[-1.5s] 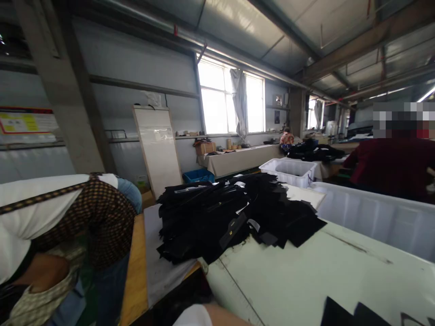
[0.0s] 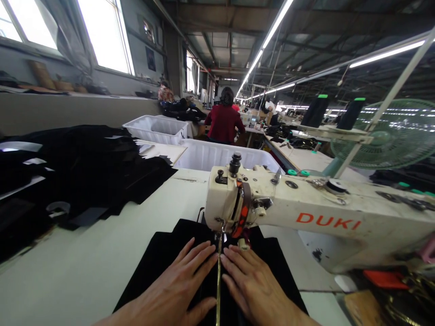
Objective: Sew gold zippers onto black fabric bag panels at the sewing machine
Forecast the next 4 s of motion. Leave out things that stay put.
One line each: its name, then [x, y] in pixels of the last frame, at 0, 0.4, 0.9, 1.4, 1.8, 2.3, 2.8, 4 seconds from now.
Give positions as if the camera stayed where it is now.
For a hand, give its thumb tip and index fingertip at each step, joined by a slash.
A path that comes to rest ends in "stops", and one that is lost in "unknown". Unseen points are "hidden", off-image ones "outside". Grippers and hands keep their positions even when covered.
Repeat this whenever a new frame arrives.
left hand: [211, 300]/[223, 257] [211, 300]/[223, 257] [209, 302]/[220, 267] [209, 301]/[218, 256] [209, 300]/[222, 256] stops
right hand: [228, 274]/[219, 258] [228, 274]/[219, 258] [231, 267]/[219, 251] [222, 258]/[220, 259] [238, 285]/[232, 279] [231, 272]/[226, 261] [241, 315]/[266, 324] [227, 272]/[218, 253]

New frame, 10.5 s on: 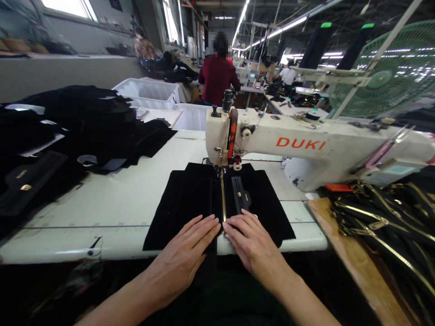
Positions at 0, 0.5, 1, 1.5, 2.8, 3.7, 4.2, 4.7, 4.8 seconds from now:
black bag panels joined by a gold zipper: [222, 205] [223, 205] [222, 202] [221, 196] [209, 174] [206, 168] [205, 163] stops
left hand: [198, 246]/[224, 227] [196, 249]/[226, 229] [208, 260]/[225, 229] unknown
right hand: [231, 236]/[221, 228] [228, 235]/[221, 227] [228, 230]/[222, 231] [225, 216]/[222, 218] [226, 186]/[223, 177] [231, 185]/[226, 176] [226, 184]/[219, 177] [223, 179]/[223, 178] [223, 179]/[223, 178]

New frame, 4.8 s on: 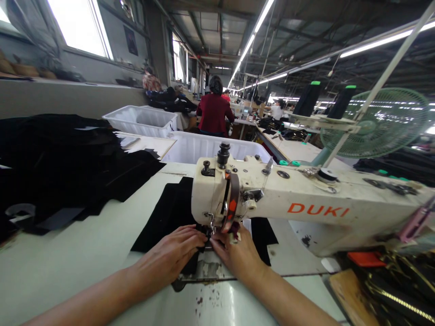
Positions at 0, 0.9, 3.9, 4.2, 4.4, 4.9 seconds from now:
left hand: [196, 248]/[207, 247] [184, 254]/[212, 243] unknown

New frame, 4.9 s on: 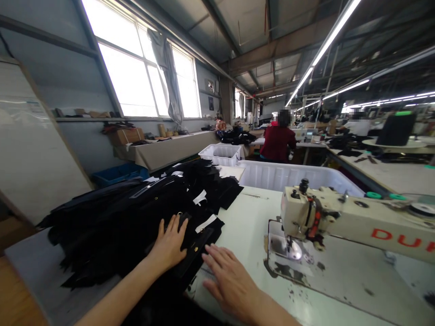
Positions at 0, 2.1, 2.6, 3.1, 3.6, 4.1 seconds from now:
black bag panel with leather tab and white label: [194, 252] [276, 245] [276, 245] [276, 245] [276, 245] [250, 263]
gold zipper on black tape: hidden hidden hidden outside outside [308, 312]
right hand: [207, 287]/[204, 261] outside unknown

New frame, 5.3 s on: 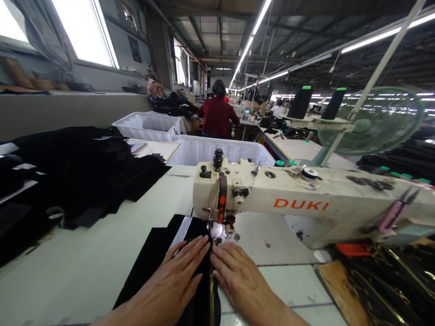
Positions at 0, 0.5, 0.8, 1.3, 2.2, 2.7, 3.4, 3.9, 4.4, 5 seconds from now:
black bag panel with leather tab and white label: [170, 276] [171, 271] [171, 268] [173, 261] [158, 300] [155, 286] [146, 306] [151, 310] [159, 301] [155, 303]
gold zipper on black tape: [212, 297] [212, 290] [213, 282] [212, 278] [214, 309] [200, 310] [212, 304] [213, 308] stops
left hand: [198, 274]/[212, 247] [195, 275]/[212, 244] [195, 271]/[212, 242] [195, 263]/[213, 236] outside/[208, 289] [162, 295]/[179, 281] outside/[190, 296] outside/[198, 321] outside outside
right hand: [215, 270]/[207, 256] [217, 271]/[209, 253] [215, 262]/[209, 244] [216, 255]/[210, 237] [235, 323]/[218, 273] outside outside outside outside [241, 311]/[221, 290]

